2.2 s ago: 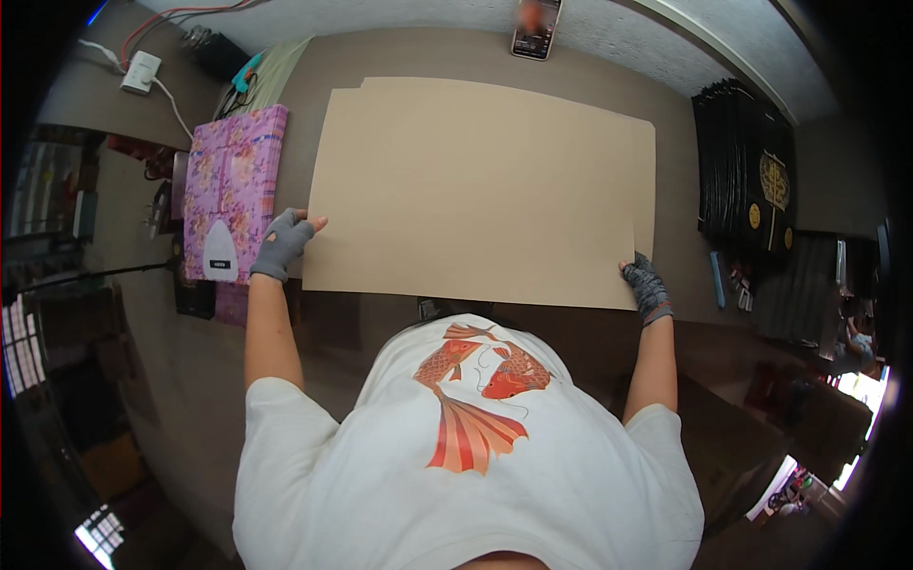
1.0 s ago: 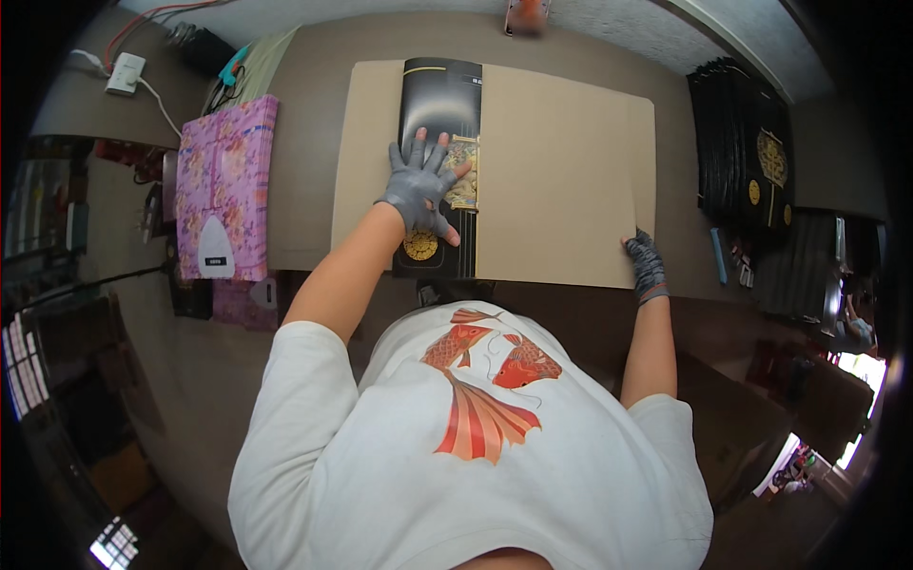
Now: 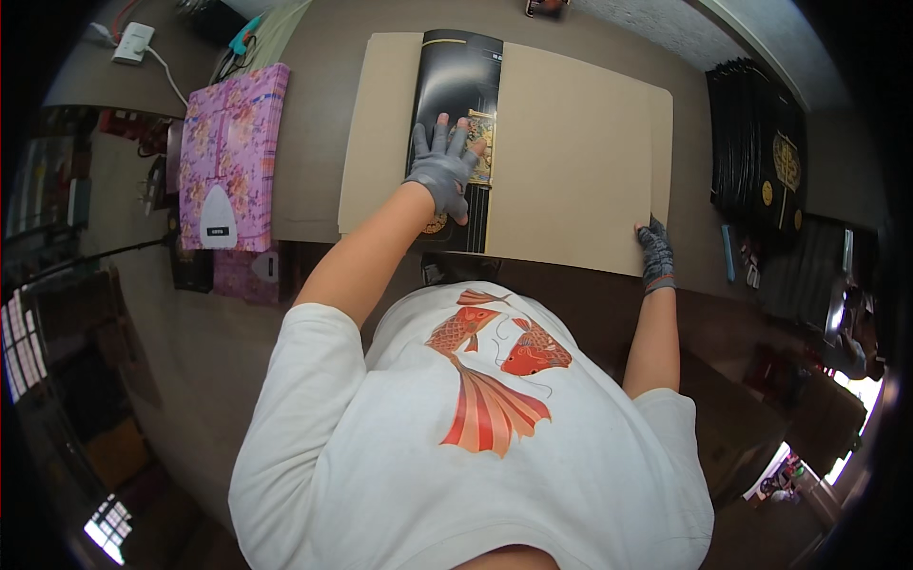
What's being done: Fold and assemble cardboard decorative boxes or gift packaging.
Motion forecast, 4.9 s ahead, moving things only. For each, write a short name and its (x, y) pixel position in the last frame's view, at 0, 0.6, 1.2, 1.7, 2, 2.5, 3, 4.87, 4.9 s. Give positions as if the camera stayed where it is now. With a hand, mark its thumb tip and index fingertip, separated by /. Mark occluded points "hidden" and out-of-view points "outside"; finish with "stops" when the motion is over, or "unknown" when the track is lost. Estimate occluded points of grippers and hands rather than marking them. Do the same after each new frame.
right hand: (634, 221)/(639, 211) (636, 218)/(638, 208) (634, 218)/(641, 209) (636, 219)/(639, 210) (639, 221)/(642, 209) (638, 216)/(641, 205) (637, 220)/(641, 211) (476, 233)/(482, 195) (476, 233)/(481, 195)

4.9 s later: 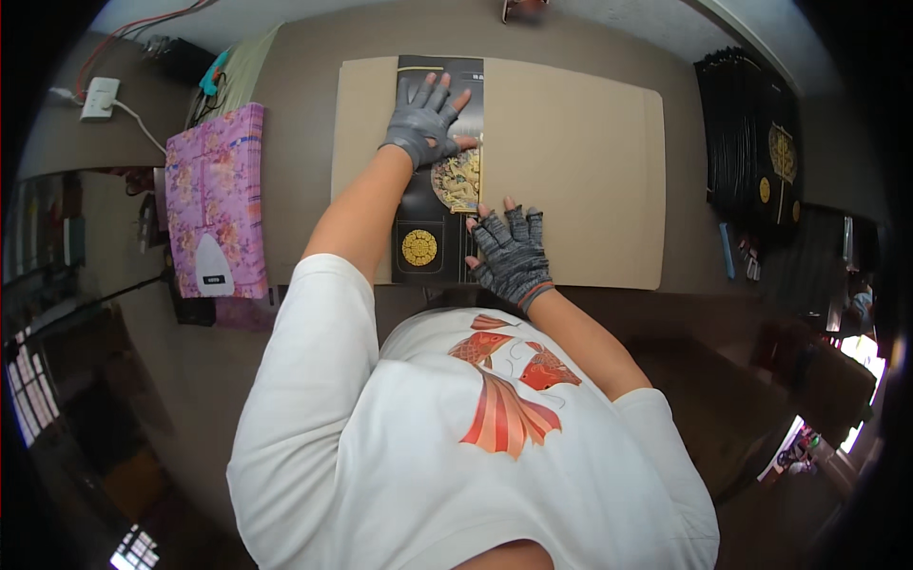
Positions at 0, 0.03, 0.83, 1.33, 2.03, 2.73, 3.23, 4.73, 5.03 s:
black and gold printed cardboard sheet: (508, 172) (508, 173) (508, 177) (502, 179) (509, 173) (510, 170) (515, 171) (493, 167) (490, 168)
left hand: (475, 145)/(466, 91) (474, 144)/(465, 90) (477, 147)/(462, 102) (472, 140)/(457, 101) (458, 208)/(466, 126) (448, 227)/(460, 134) (453, 223)/(465, 135) (451, 223)/(459, 143) (450, 228)/(459, 145)
right hand: (472, 260)/(475, 221) (472, 260)/(475, 221) (473, 262)/(476, 226) (483, 245)/(475, 219) (475, 253)/(475, 222) (617, 200)/(652, 183) (652, 194)/(660, 179) (510, 189)/(528, 143) (505, 192)/(522, 143)

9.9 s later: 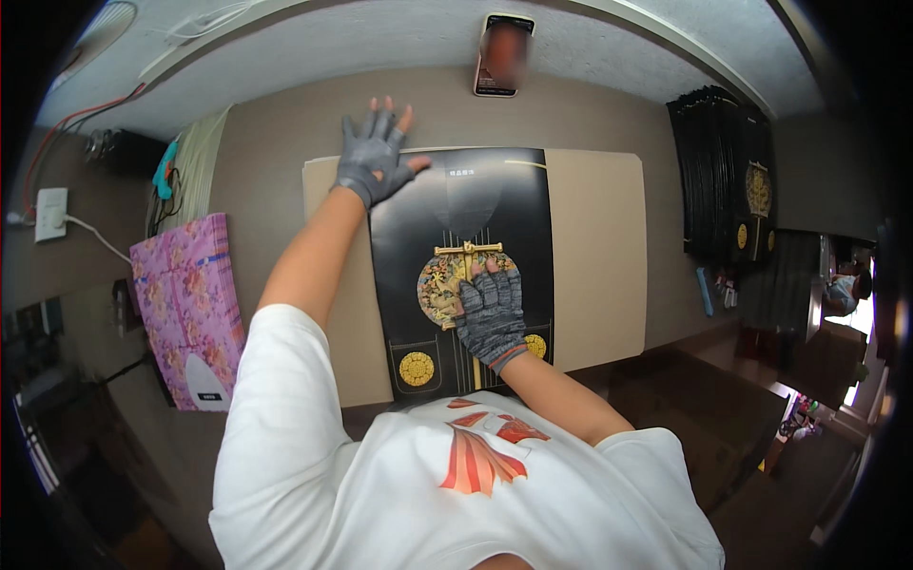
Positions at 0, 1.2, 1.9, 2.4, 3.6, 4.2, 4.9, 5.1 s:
black and gold printed cardboard sheet: (465, 271) (468, 260) (466, 267) (463, 265) (469, 251) (463, 283) (463, 265) (463, 266)
left hand: (425, 160)/(406, 106) (431, 401)/(413, 361) (419, 160)/(387, 116) (410, 132)/(386, 91) (451, 413)/(453, 382) (415, 353)/(396, 324) (470, 295)/(436, 225) (468, 294)/(447, 230)

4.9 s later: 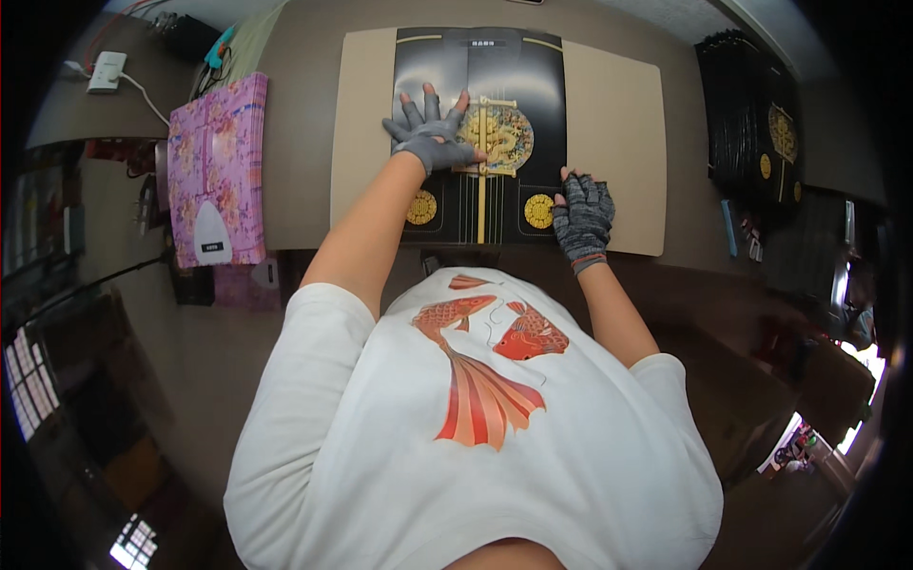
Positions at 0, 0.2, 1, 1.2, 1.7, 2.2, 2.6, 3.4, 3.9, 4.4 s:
black and gold printed cardboard sheet: (481, 134) (481, 134) (479, 138) (481, 137) (480, 132) (507, 136) (507, 132) (489, 138) (492, 139) (495, 133)
left hand: (484, 159)/(459, 95) (482, 159)/(469, 100) (477, 164)/(465, 105) (480, 169)/(467, 107) (450, 127)/(434, 100) (477, 166)/(437, 98) (425, 131)/(381, 108) (331, 151)/(328, 147) (356, 183)/(303, 148) (351, 181)/(315, 129)
right hand: (559, 196)/(564, 170) (559, 198)/(564, 170) (527, 162)/(525, 140) (529, 154)/(529, 130) (456, 165)/(459, 127) (622, 151)/(626, 120) (519, 165)/(525, 138) (403, 234)/(387, 165) (394, 161)/(402, 87) (415, 243)/(400, 166)

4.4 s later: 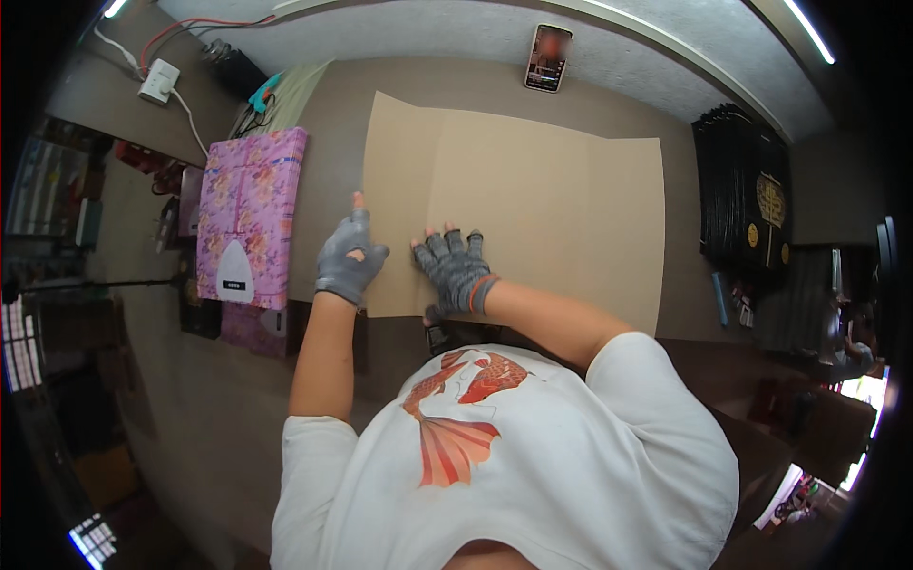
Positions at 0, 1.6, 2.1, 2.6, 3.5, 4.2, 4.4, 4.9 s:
black and gold printed cardboard sheet: (511, 217) (529, 232) stops
left hand: (379, 248)/(352, 194) (482, 325)/(478, 267) stops
right hand: (430, 311)/(423, 238) (495, 241)/(514, 229) (493, 244)/(512, 231) (491, 247)/(509, 232) (498, 250)/(514, 240) stops

